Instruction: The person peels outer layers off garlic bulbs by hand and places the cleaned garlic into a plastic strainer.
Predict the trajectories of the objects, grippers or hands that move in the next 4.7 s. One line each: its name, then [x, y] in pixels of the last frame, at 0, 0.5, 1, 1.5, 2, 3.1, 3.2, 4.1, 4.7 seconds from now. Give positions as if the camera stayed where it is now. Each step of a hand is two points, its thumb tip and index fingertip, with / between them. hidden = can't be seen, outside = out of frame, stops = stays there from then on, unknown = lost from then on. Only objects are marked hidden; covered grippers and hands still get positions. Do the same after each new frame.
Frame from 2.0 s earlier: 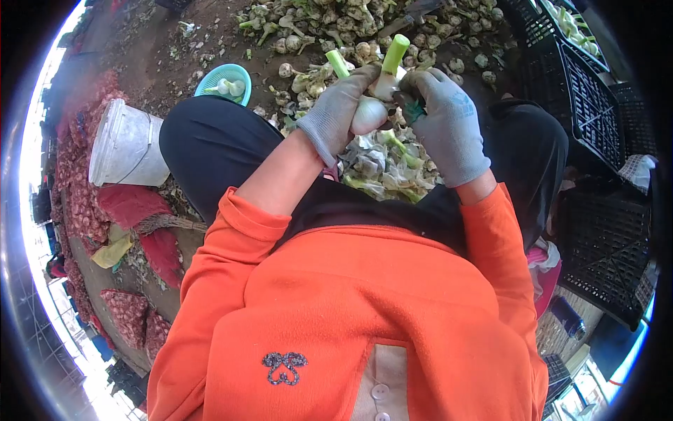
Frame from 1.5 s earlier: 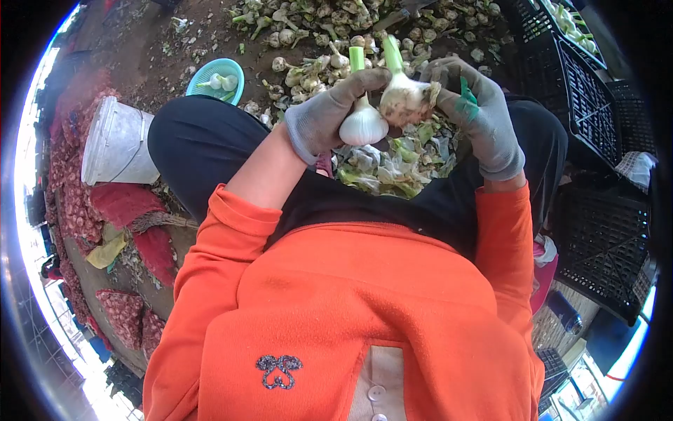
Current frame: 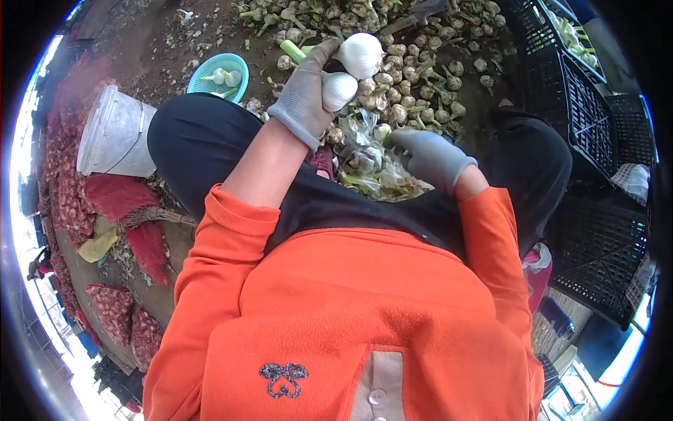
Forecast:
white garlic bulb with green stalk: [338, 89] [369, 92] [444, 56] hidden hidden hidden hidden hidden hidden
garlic bulb with green stalk: [360, 55] [396, 75] [468, 52] hidden hidden hidden hidden hidden hidden
large garlic bulb with green stalk: hidden hidden hidden hidden hidden hidden [352, 58] [332, 60] [365, 93]
left hand: [331, 46]/[342, 44] [402, 87]/[375, 55] [379, 84]/[371, 55] [250, 38]/[266, 28] [238, 43]/[259, 33] [239, 44]/[259, 33] [245, 46]/[265, 36] [321, 35]/[339, 36] [374, 65]/[383, 65]
right hand: [407, 160]/[388, 141] [419, 68]/[368, 71] [490, 49]/[463, 38] [452, 28]/[453, 24] [318, 77]/[312, 68] [327, 70]/[323, 61] [352, 77]/[347, 66] [363, 42]/[354, 43] [395, 102]/[392, 96]

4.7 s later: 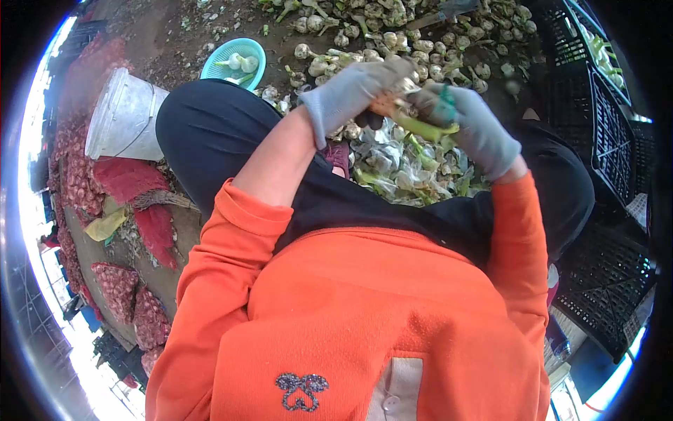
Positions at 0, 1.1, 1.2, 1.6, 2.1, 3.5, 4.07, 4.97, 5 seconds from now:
large garlic bulb with green stalk: [390, 97] [403, 103] [404, 90] [405, 77] [389, 74] [415, 116] [392, 98] [380, 66] [383, 67]
left hand: [402, 67]/[412, 67] [410, 127]/[425, 78] [417, 118]/[427, 67] [403, 74]/[408, 73] [369, 52]/[391, 53] [405, 69]/[434, 99] [395, 60]/[387, 94] [362, 37]/[390, 52] [363, 37]/[392, 52]
right hand: [423, 110]/[419, 102] [434, 95]/[420, 91] [444, 86]/[423, 81] [445, 79]/[439, 69] [434, 108]/[438, 79] [451, 94]/[446, 84] [411, 114]/[411, 92] [417, 143]/[420, 133] [423, 132]/[427, 121]

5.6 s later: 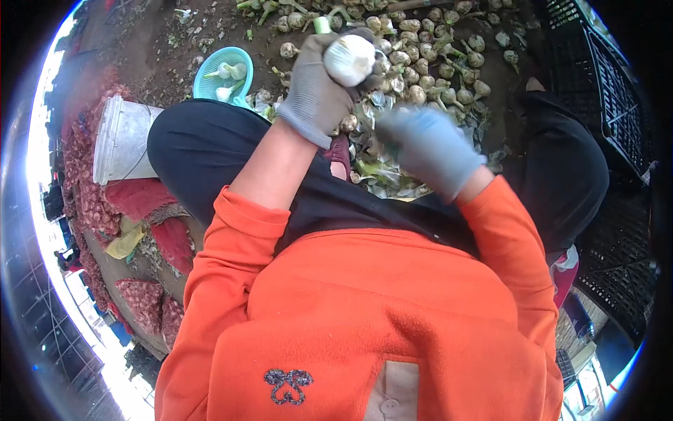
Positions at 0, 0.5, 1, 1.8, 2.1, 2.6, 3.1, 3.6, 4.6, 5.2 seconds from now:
large garlic bulb with green stalk: [349, 60] [396, 73] hidden hidden hidden hidden hidden hidden hidden hidden
garlic bulb with green stalk: hidden hidden hidden [332, 45] [336, 29] [364, 72] [374, 71] [372, 61] [401, 86] [392, 99]
left hand: [331, 37]/[366, 36] [373, 50]/[380, 42] [279, 38]/[292, 27] [236, 48]/[255, 37] [260, 44]/[285, 41] [351, 42]/[365, 72] [355, 42]/[388, 63] [371, 74]/[372, 72] [385, 97]/[398, 54] [377, 86]/[404, 78]
right hand: [398, 144]/[388, 127] [399, 69]/[379, 70] outside [333, 50]/[325, 42] [348, 23]/[342, 18] [391, 72]/[390, 61] [405, 77]/[403, 81] [394, 79]/[396, 72] [439, 82]/[432, 74] [420, 109]/[420, 86]

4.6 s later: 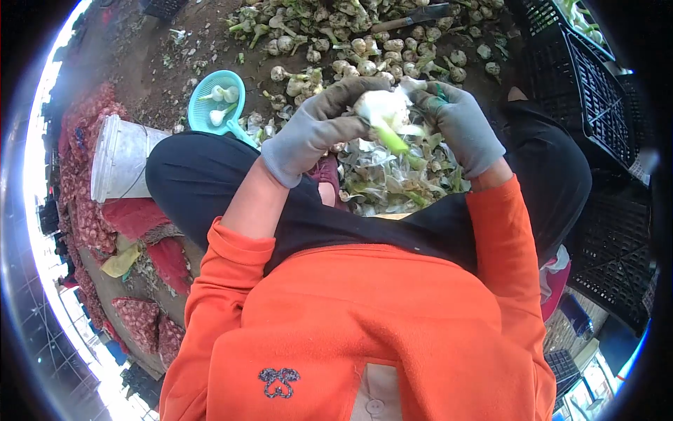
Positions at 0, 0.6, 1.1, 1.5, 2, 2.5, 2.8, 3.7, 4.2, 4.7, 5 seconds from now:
garlic bulb with green stalk: [381, 108] [371, 122] [358, 83] [371, 96] [371, 83] [369, 93] [363, 94] [322, 90] [343, 104] [353, 141] [344, 149]
garlic bulb with green stalk: hidden hidden hidden hidden hidden hidden hidden [463, 101] [447, 52] [368, 104] [364, 115]
left hand: [363, 122]/[375, 79] [357, 111]/[383, 101] [331, 81]/[347, 91] [361, 95]/[368, 108] [359, 83]/[373, 82] [359, 75]/[372, 84] [348, 76]/[363, 85] [331, 87]/[327, 58] [347, 81]/[360, 80] [367, 117]/[371, 87] [355, 96]/[375, 112]
right hand: [417, 102]/[411, 94] [397, 130]/[395, 109] [384, 161]/[389, 146] [394, 121]/[390, 102] [384, 138]/[385, 131] [376, 119]/[377, 101] [369, 121]/[359, 111] [463, 96]/[477, 94] [446, 52]/[451, 48] [369, 116]/[394, 111] [380, 122]/[390, 110]

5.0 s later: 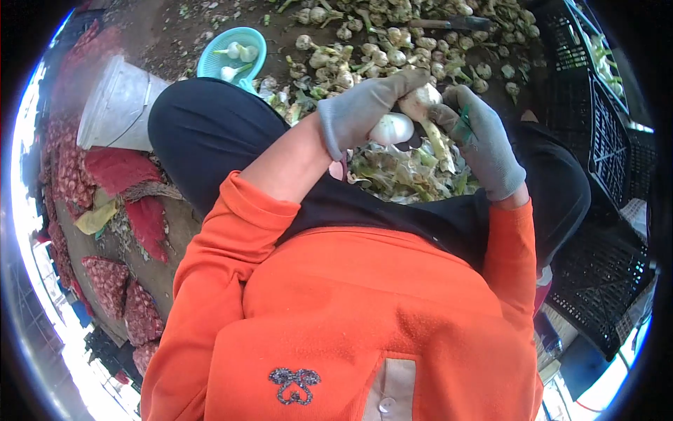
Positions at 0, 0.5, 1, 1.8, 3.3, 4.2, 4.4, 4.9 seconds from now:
garlic bulb with green stalk: [391, 128] [411, 117] [398, 110] [427, 125] [417, 115] [410, 112] [408, 112] [412, 116]
garlic bulb with green stalk: [420, 101] [444, 93] [424, 107] [465, 99] [451, 91] [443, 92] stops
left hand: [420, 80]/[428, 101] [451, 82]/[448, 84] [427, 127]/[433, 92] [449, 92]/[463, 86] [436, 71]/[451, 89] [435, 82]/[442, 91] [430, 80]/[438, 88] [428, 80]/[439, 83]
right hand: [436, 112]/[444, 104] [451, 112]/[437, 116] [447, 114]/[441, 110] [492, 115]/[490, 103] [494, 102]/[484, 94] [457, 110]/[463, 95] [458, 114]/[462, 99] [472, 101]/[469, 95]

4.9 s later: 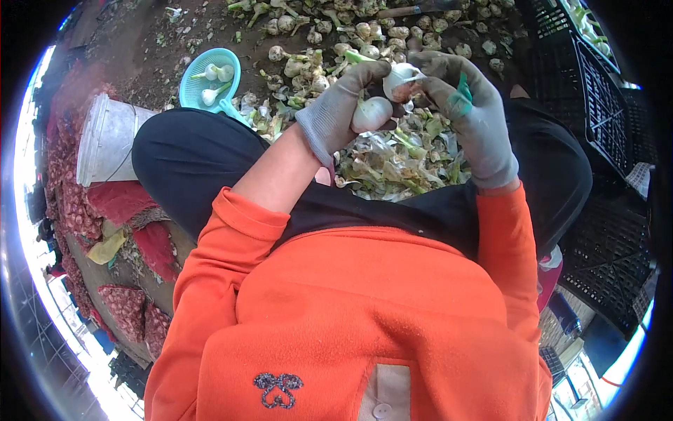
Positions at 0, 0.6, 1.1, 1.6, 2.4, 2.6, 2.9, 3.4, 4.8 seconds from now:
garlic bulb with green stalk: [371, 115] [266, 63] [133, 121] [189, 101] [198, 81] stops
garlic bulb with green stalk: [402, 82] [258, 8] [117, 108] [188, 91] [208, 86] stops
garlic bulb with green stalk: hidden hidden hidden hidden [342, 59] [302, 57] [304, 67] [294, 69] [306, 70]
left hand: [382, 73]/[399, 73] [213, 20]/[261, 2] [106, 124]/[118, 101] [177, 88]/[187, 86] [292, 45]/[304, 61] [299, 43]/[313, 52] [302, 54]/[313, 60] [290, 57]/[307, 71] [301, 76]/[305, 52]
right hand: [429, 86]/[426, 80] [397, 150]/[399, 143] [401, 141]/[396, 129] [402, 127]/[403, 118] [358, 67]/[361, 64] [313, 63]/[320, 59] [315, 75]/[314, 69] [308, 70]/[312, 80] [333, 58]/[323, 64]

